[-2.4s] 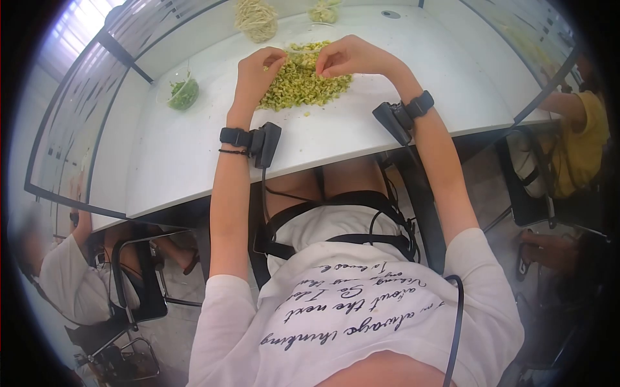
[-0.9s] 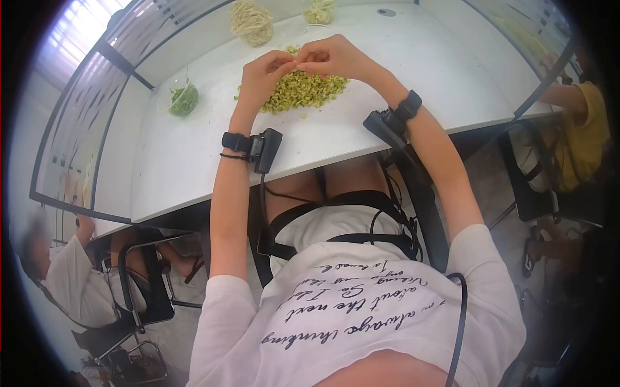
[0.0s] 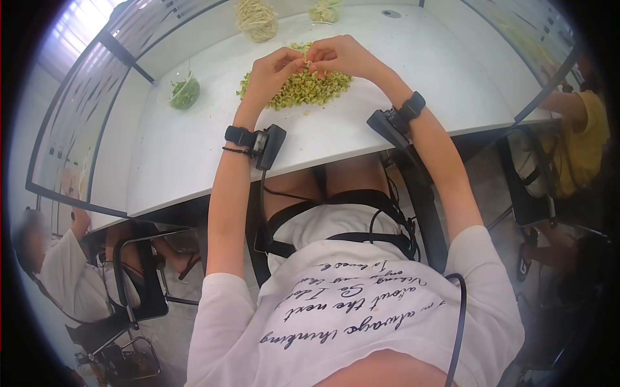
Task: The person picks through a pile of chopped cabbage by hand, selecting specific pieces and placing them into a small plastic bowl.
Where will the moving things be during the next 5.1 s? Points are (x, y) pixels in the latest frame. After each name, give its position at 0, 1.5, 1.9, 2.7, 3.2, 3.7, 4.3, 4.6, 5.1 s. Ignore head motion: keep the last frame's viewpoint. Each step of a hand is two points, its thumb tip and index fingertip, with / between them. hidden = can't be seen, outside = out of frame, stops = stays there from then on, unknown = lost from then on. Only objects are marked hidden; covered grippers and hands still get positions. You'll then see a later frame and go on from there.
left hand: (300, 62)/(302, 61) (308, 75)/(308, 73) (302, 70)/(302, 67) (296, 48)/(297, 41) (308, 77)/(309, 71) (305, 70)/(305, 65) (302, 65)/(303, 63) (303, 65)/(304, 63) (306, 71)/(305, 67)
right hand: (312, 66)/(310, 64) (314, 76)/(316, 75) (317, 72)/(313, 74) (323, 37)/(322, 33) (316, 52)/(322, 54) (315, 66)/(310, 62) stops

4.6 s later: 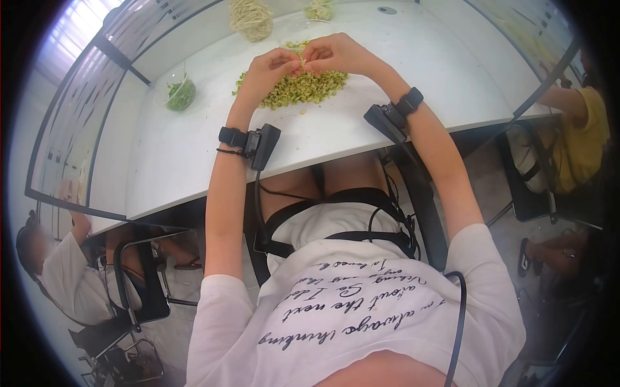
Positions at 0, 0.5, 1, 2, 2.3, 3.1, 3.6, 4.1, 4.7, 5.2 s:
pale yellow cabbage piece: (301, 62) (302, 63) (303, 65) (307, 74) (307, 75) (307, 79) (305, 73) hidden hidden hidden
left hand: (298, 63)/(299, 62) (301, 70)/(300, 66) (301, 70)/(301, 70) (306, 78)/(303, 79) (306, 80)/(304, 82) (306, 85)/(303, 86) (306, 79)/(301, 79) (299, 67)/(295, 68) (286, 59)/(287, 58) (289, 64)/(286, 64)
right hand: (306, 68)/(305, 64) (308, 67)/(307, 63) (308, 70)/(310, 65) (313, 76)/(314, 78) (314, 79)/(315, 80) (317, 81)/(317, 82) (311, 74)/(308, 77) (306, 50)/(304, 49) (318, 40)/(314, 37) (309, 61)/(306, 57)

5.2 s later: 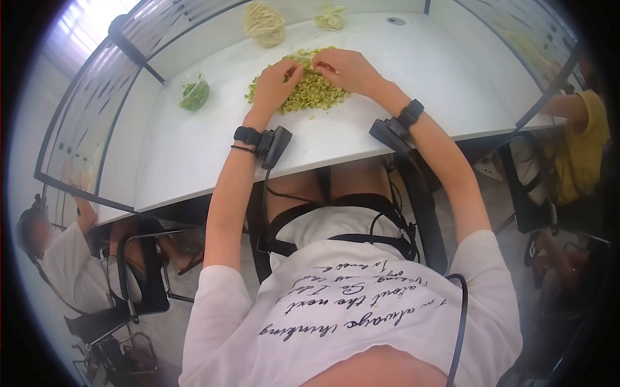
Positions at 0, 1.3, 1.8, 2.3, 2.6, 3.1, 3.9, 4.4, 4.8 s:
left hand: (300, 71)/(297, 71) (300, 77)/(302, 70) (295, 70)/(299, 67) (294, 76)/(299, 67) (295, 75)/(298, 67) (291, 62)/(291, 57) (305, 91)/(308, 80) (302, 75)/(303, 68) (303, 75)/(303, 69)
right hand: (319, 69)/(316, 65) (320, 85)/(313, 77) (320, 76)/(317, 73) (320, 77)/(316, 73) (321, 70)/(318, 66) (325, 58)/(322, 50) (322, 93)/(319, 84) (316, 79)/(313, 76) (317, 80)/(313, 74)

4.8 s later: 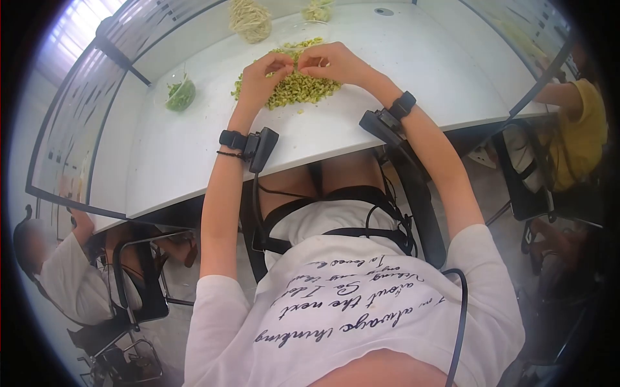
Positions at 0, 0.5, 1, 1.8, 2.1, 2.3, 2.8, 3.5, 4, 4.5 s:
thin white cabbage strip: hidden hidden hidden (323, 64) (327, 64) (327, 63) (327, 55) (318, 42) hidden hidden
left hand: (289, 69)/(290, 63) (285, 67)/(287, 61) (290, 36)/(295, 29) (296, 74)/(298, 68) (293, 69)/(296, 61) (290, 69)/(296, 59) (287, 57)/(285, 53) (291, 53)/(290, 50) (301, 87)/(301, 76) (295, 67)/(299, 62)
right hand: (304, 73)/(301, 68) (306, 63)/(300, 58) (317, 41)/(315, 37) (315, 73)/(310, 68) (316, 71)/(307, 67) (314, 72)/(309, 68) (309, 58)/(307, 55) (319, 45)/(313, 44) (314, 86)/(312, 78) (311, 69)/(307, 67)

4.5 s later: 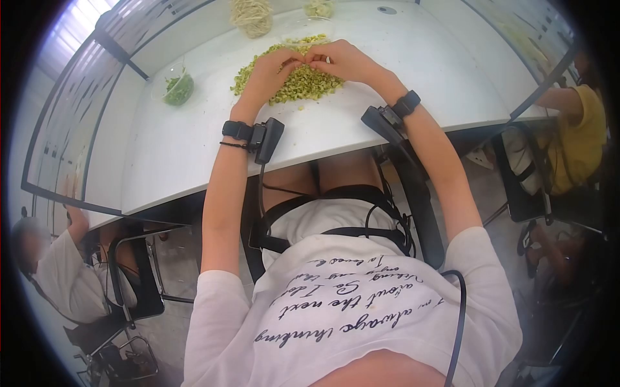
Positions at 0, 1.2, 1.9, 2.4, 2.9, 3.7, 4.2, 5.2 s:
left hand: (297, 64)/(302, 59) (285, 45)/(287, 38) (296, 46)/(293, 41) (292, 82)/(295, 71) (303, 71)/(298, 65) (301, 77)/(298, 71) (311, 93)/(309, 70) (300, 71)/(303, 63)
right hand: (313, 66)/(309, 63) (316, 42)/(311, 37) (314, 50)/(313, 44) (322, 80)/(319, 71) (319, 69)/(317, 65) (334, 70)/(342, 69) (339, 92)/(324, 82) (323, 69)/(314, 62)

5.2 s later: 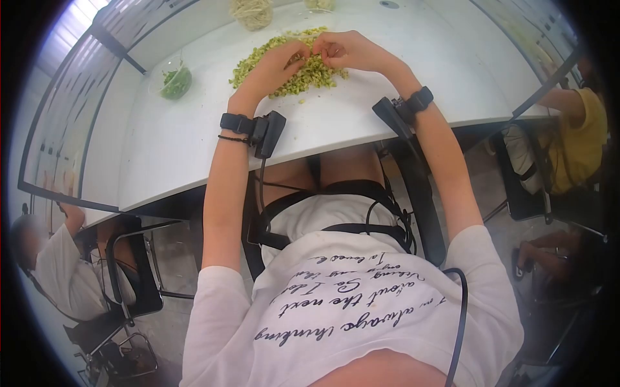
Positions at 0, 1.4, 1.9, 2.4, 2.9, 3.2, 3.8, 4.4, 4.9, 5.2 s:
left hand: (302, 63)/(305, 56) (295, 59)/(298, 51) (296, 58)/(299, 52) (289, 41)/(288, 33) (294, 22)/(294, 17) (292, 25)/(296, 22) (299, 28)/(305, 19) (302, 48)/(302, 44) stops
right hand: (326, 61)/(316, 54) (325, 67)/(320, 63) (320, 65)/(318, 63) (320, 51)/(318, 50) (317, 22)/(320, 16) (320, 25)/(325, 22) (329, 22)/(324, 16) (335, 59)/(332, 56) stops

